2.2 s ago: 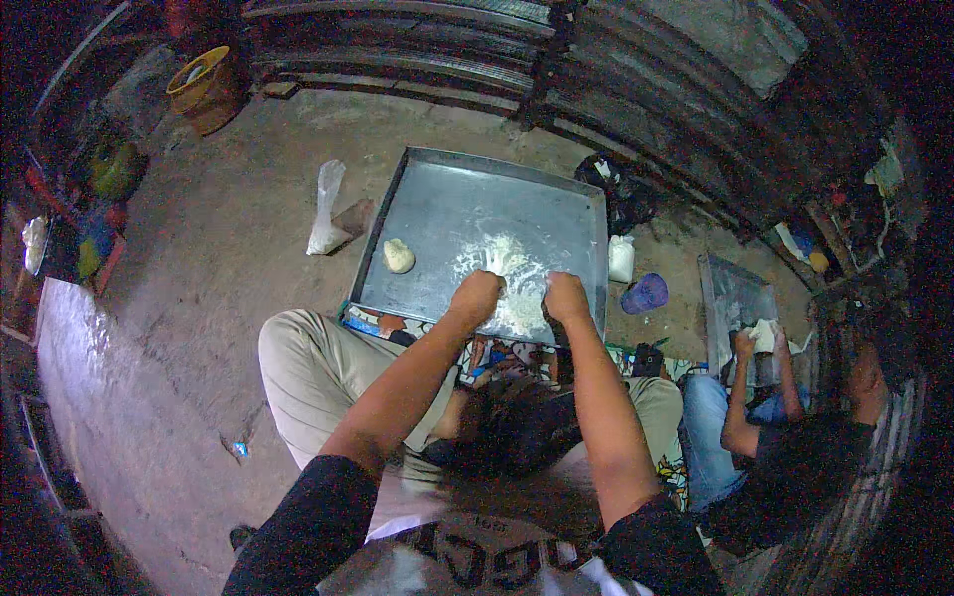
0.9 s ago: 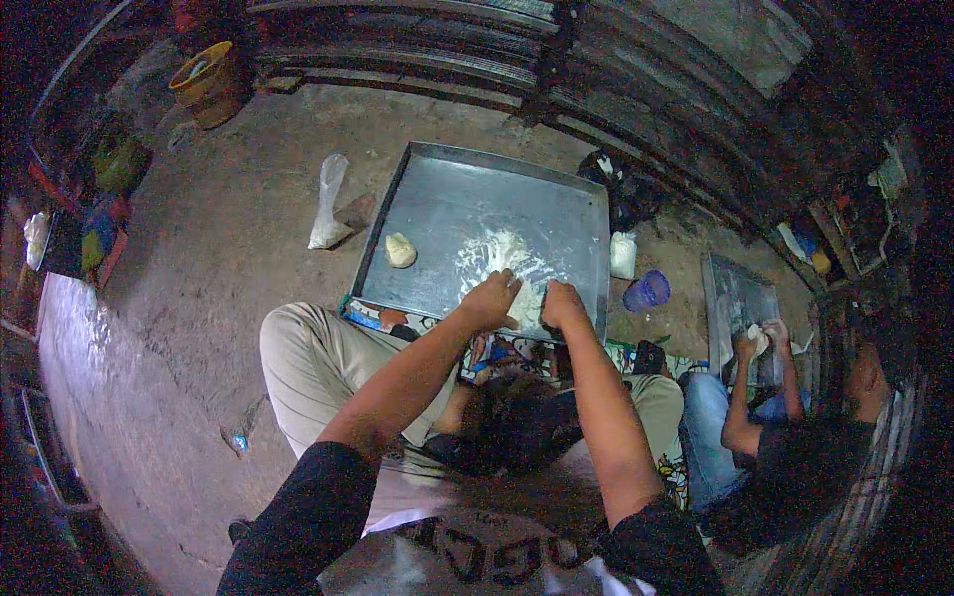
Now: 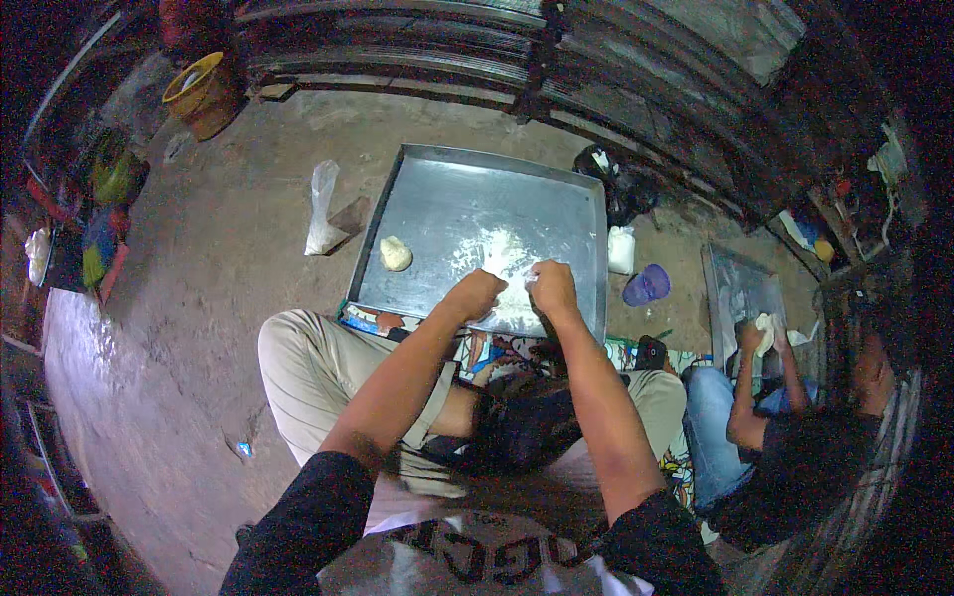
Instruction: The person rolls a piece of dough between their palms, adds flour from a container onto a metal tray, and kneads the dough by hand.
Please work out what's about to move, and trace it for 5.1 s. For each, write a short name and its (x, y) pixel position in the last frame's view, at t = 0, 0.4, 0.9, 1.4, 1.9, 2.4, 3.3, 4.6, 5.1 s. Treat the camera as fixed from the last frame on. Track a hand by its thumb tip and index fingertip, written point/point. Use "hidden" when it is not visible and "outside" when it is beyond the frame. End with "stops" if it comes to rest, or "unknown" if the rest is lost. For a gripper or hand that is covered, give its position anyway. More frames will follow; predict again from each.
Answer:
crumbly white flour dough: (513, 292) (488, 287) (513, 291) (499, 287) (510, 276) (505, 257) (508, 262) (507, 271) (506, 278)
left hand: (490, 302)/(498, 290) (475, 291)/(479, 284) (491, 309)/(493, 289) (483, 283)/(491, 275) (494, 283)/(484, 255) (495, 258)/(488, 248) (484, 273)/(483, 256) (459, 282)/(451, 260) (477, 308)/(474, 287)
right hand: (533, 281)/(529, 273) (496, 304)/(500, 301) (535, 280)/(535, 276) (513, 296)/(515, 293) (537, 266)/(544, 256) (521, 241)/(530, 222) (511, 301)/(520, 296) (554, 274)/(559, 272) (522, 313)/(538, 305)

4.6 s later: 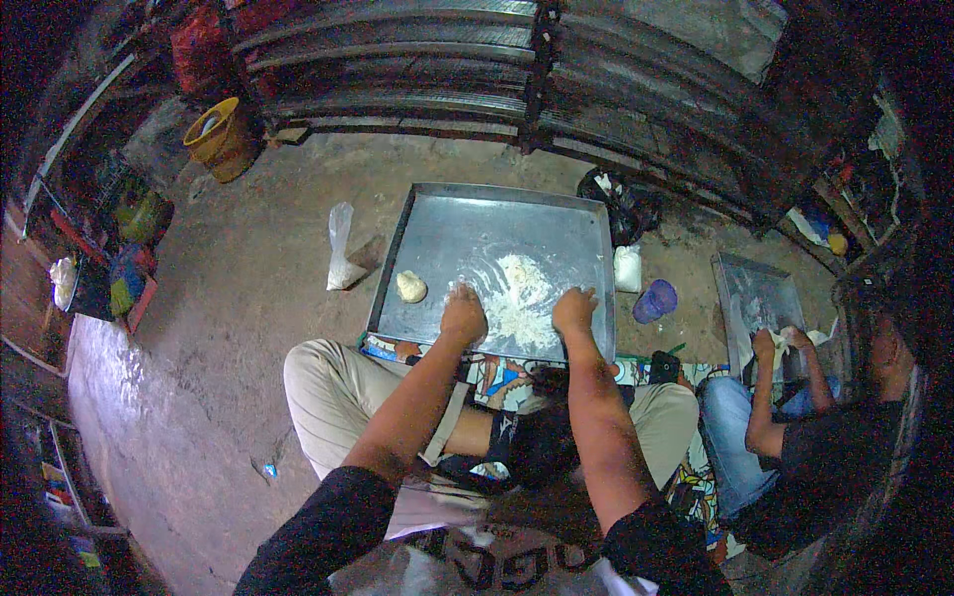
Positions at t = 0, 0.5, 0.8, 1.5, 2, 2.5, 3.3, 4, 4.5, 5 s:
left hand: (475, 312)/(467, 292) (493, 336)/(489, 316) (501, 325)/(496, 319) (481, 298)/(485, 289) (498, 292)/(499, 287) (499, 292)/(500, 289) (493, 288)/(494, 279) (511, 311)/(517, 297) (492, 307)/(497, 289) (490, 308)/(491, 298)
right hand: (565, 299)/(571, 297) (535, 338)/(551, 330) (519, 319)/(531, 303) (511, 325)/(513, 319) (532, 267)/(535, 267) (518, 289)/(524, 289) (520, 299)/(518, 282) (527, 321)/(530, 302) (508, 309)/(525, 302) (521, 300)/(530, 283)

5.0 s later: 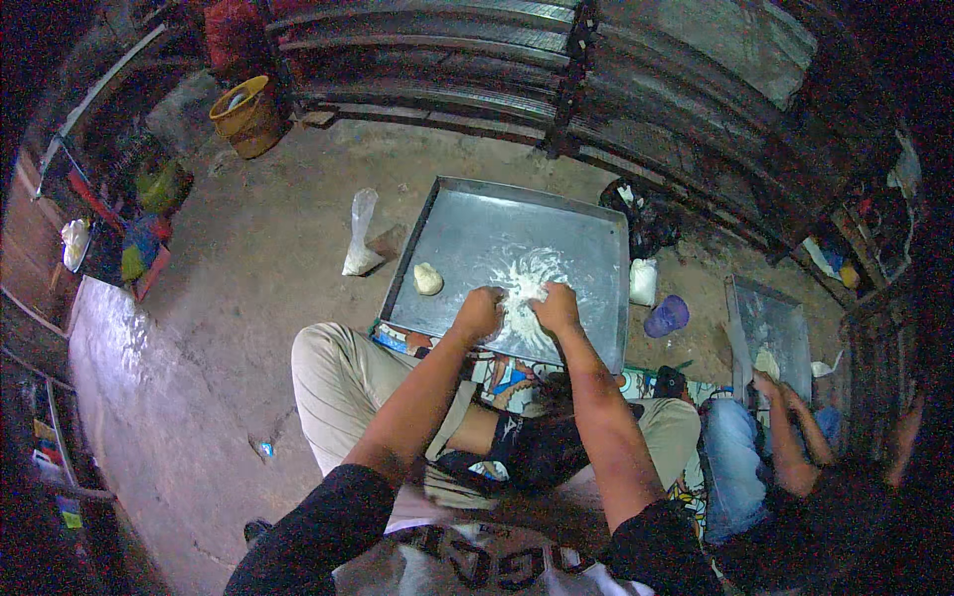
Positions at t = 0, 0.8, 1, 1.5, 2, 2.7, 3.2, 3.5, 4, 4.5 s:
left hand: (501, 307)/(503, 297) (523, 305)/(527, 297) (508, 310)/(516, 287) (517, 309)/(518, 307) (506, 311)/(507, 292) (491, 292)/(491, 288) (512, 311)/(510, 287) (506, 299)/(514, 290) (494, 284)/(499, 272) (498, 294)/(504, 285)
right hand: (533, 302)/(543, 286) (541, 304)/(553, 292) (531, 306)/(536, 293) (544, 307)/(542, 295) (553, 302)/(553, 292) (537, 294)/(540, 286) (529, 306)/(534, 282) (524, 303)/(528, 289) (537, 275)/(542, 266) (518, 304)/(524, 301)

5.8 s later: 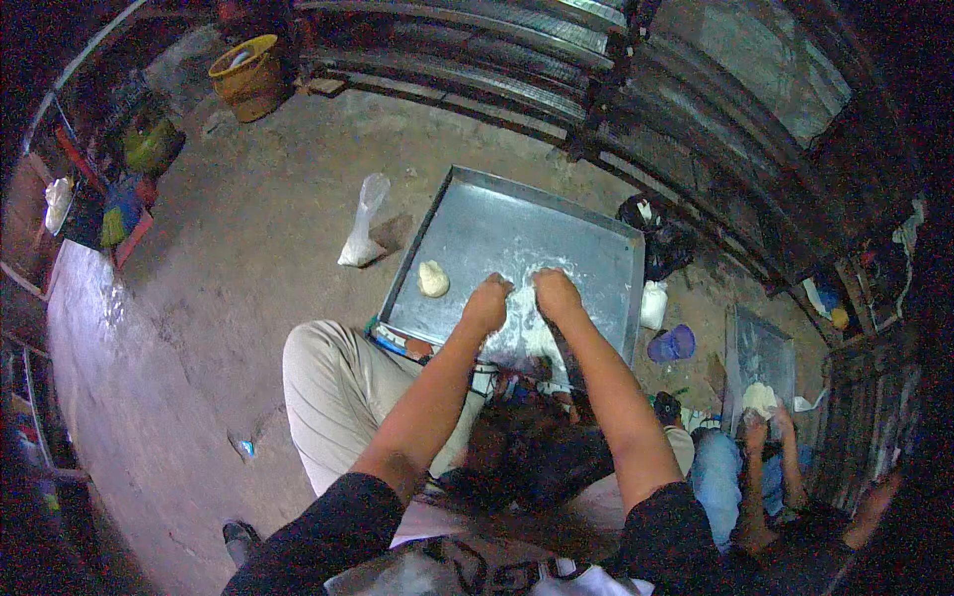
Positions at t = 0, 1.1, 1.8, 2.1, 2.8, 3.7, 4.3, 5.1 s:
crumbly white flour dough: (522, 304) (533, 317) (525, 314) (529, 301) (537, 311) (542, 305) (536, 305) (540, 315)
left hand: (498, 300)/(509, 292) (508, 306)/(513, 299) (523, 317)/(522, 304) (523, 300)/(519, 285) (539, 301)/(527, 319) (532, 310)/(530, 293) (538, 301)/(537, 281) (522, 315)/(528, 301)
right hand: (541, 284)/(540, 283) (554, 318)/(557, 301) (531, 317)/(533, 303) (539, 299)/(545, 298) (541, 311)/(544, 302) (553, 300)/(557, 297) (545, 292)/(535, 299) (561, 311)/(567, 298)

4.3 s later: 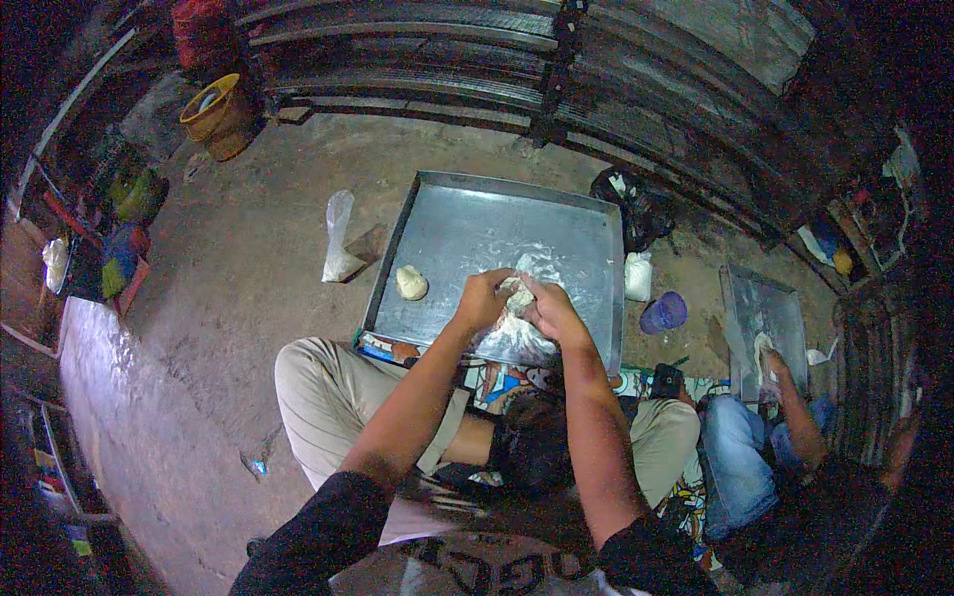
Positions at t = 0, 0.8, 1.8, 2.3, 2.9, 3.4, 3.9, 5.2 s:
crumbly white flour dough: (517, 295) (526, 304) (524, 317) (493, 313) (516, 286) (516, 295) stops
left hand: (517, 290)/(514, 271) (507, 307)/(511, 292) (502, 320)/(497, 305) (484, 309)/(482, 296) (510, 294)/(503, 278) (510, 290)/(514, 293) (503, 287)/(502, 280) (523, 313)/(520, 277)
right hand: (525, 280)/(517, 289) (545, 298)/(550, 283) (547, 301)/(555, 300) (510, 318)/(510, 317) (523, 295)/(529, 274) (524, 298)/(526, 280) (525, 296)/(525, 284) (525, 288)/(517, 290)

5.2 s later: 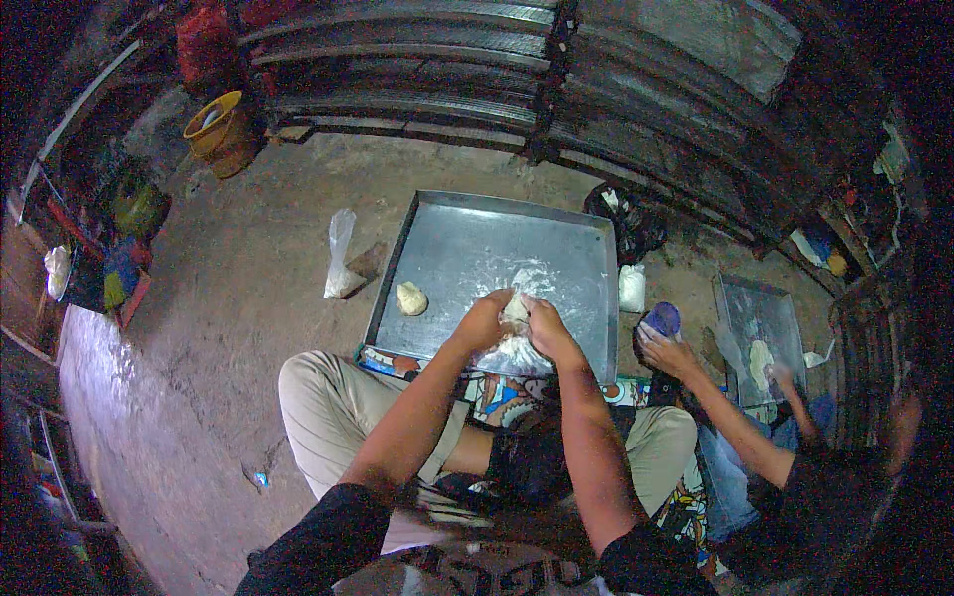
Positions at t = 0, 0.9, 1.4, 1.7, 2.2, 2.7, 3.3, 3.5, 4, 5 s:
crumbly white flour dough: (516, 310) (516, 300) (514, 305) (518, 301) (504, 309) (512, 302) (522, 288) (512, 295) (510, 323) (476, 310)
left hand: (517, 328)/(513, 293) (514, 318)/(509, 290) (503, 309)/(505, 295) (513, 308)/(512, 317) (494, 295)/(494, 286) (513, 309)/(506, 288) (512, 287)/(520, 280) (507, 290)/(512, 281) (496, 305)/(493, 292) (464, 281)/(454, 289)
right hand: (519, 304)/(511, 306) (520, 294)/(517, 300) (520, 289)/(513, 301) (527, 297)/(532, 294) (511, 300)/(505, 303) (519, 299)/(513, 307) (514, 298)/(518, 298) (505, 307)/(513, 312) (528, 314)/(534, 309) (490, 323)/(489, 319)

